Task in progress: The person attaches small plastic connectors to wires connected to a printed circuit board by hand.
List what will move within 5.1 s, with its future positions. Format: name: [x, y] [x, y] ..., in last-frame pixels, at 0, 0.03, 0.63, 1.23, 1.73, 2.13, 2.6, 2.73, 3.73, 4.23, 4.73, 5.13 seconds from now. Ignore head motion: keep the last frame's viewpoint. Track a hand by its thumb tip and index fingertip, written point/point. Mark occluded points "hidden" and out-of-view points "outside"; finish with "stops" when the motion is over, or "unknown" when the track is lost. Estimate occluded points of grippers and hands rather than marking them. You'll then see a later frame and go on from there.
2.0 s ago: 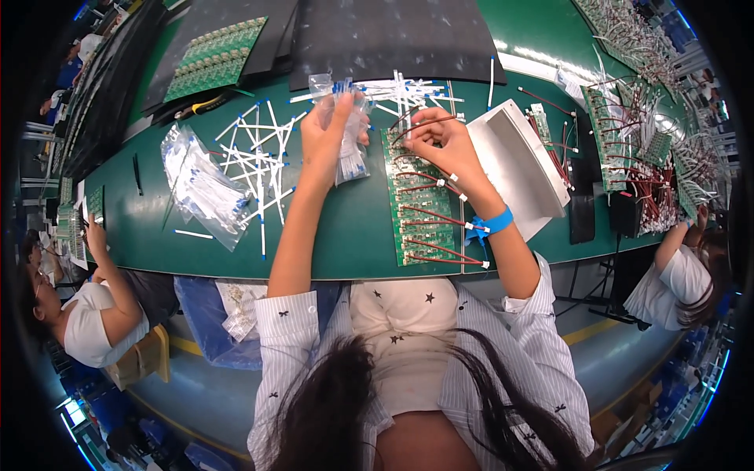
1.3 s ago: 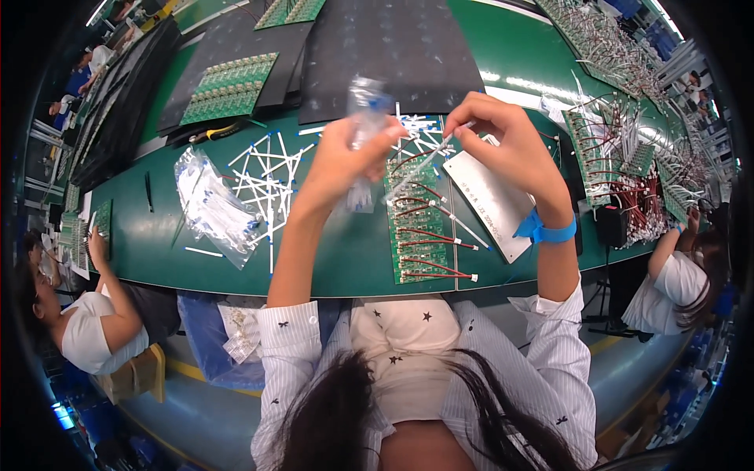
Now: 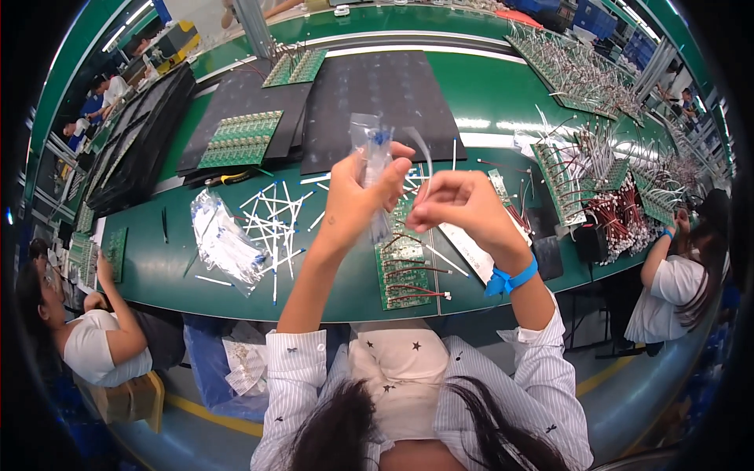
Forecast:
small clear bag of white ribbon cables: [375, 174] [370, 175] [383, 205] [385, 195] [382, 195] [333, 188] [351, 199] [352, 197] [350, 198] [348, 198] hidden hidden
white flat ribbon cable with blue tips: [426, 167] [435, 165] [455, 155] [460, 162] [455, 165] [416, 175] [387, 183] [388, 184] [386, 183] stops
left hand: [415, 167]/[409, 169] [410, 166]/[406, 167] [417, 197]/[415, 196] [417, 197]/[411, 194] [413, 194]/[406, 188] [349, 165]/[350, 165] [363, 179]/[365, 184] stops
right hand: [423, 208]/[421, 205] [427, 201]/[424, 198] [434, 190]/[427, 186] [429, 194]/[426, 188] [426, 191]/[425, 186] [423, 215]/[421, 214] [398, 220]/[398, 217] stops

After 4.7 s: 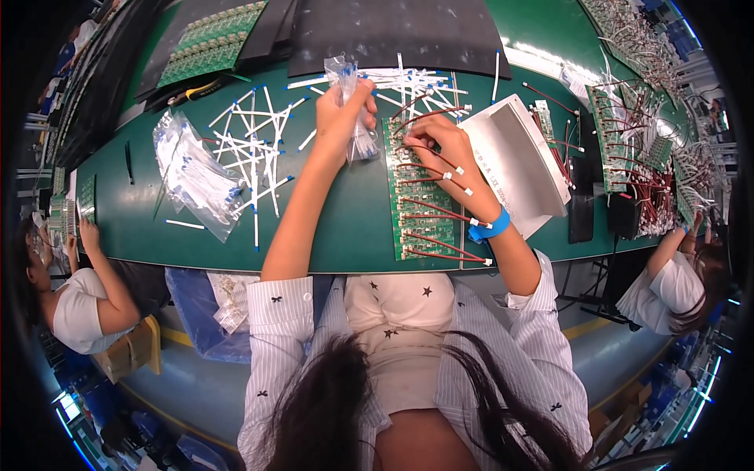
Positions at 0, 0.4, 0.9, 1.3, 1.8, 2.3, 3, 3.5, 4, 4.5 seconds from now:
right hand: [411, 144]/[414, 137] [412, 143]/[416, 141] [413, 145]/[416, 141] [418, 147]/[415, 140] [412, 147]/[412, 139] [410, 141]/[413, 138] [411, 148]/[406, 137] [408, 144]/[406, 138] [410, 139]/[406, 135] [483, 88]/[474, 72]

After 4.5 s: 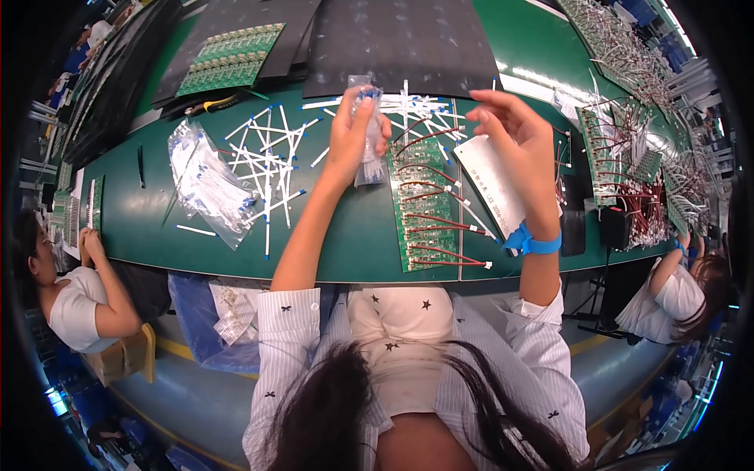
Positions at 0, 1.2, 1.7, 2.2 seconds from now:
left hand: [371, 99]/[378, 92] [388, 108]/[394, 103] [376, 101]/[387, 99] [375, 104]/[391, 103]
right hand: [482, 113]/[474, 99] [406, 97]/[407, 91] [410, 103]/[408, 96] [402, 90]/[393, 79]

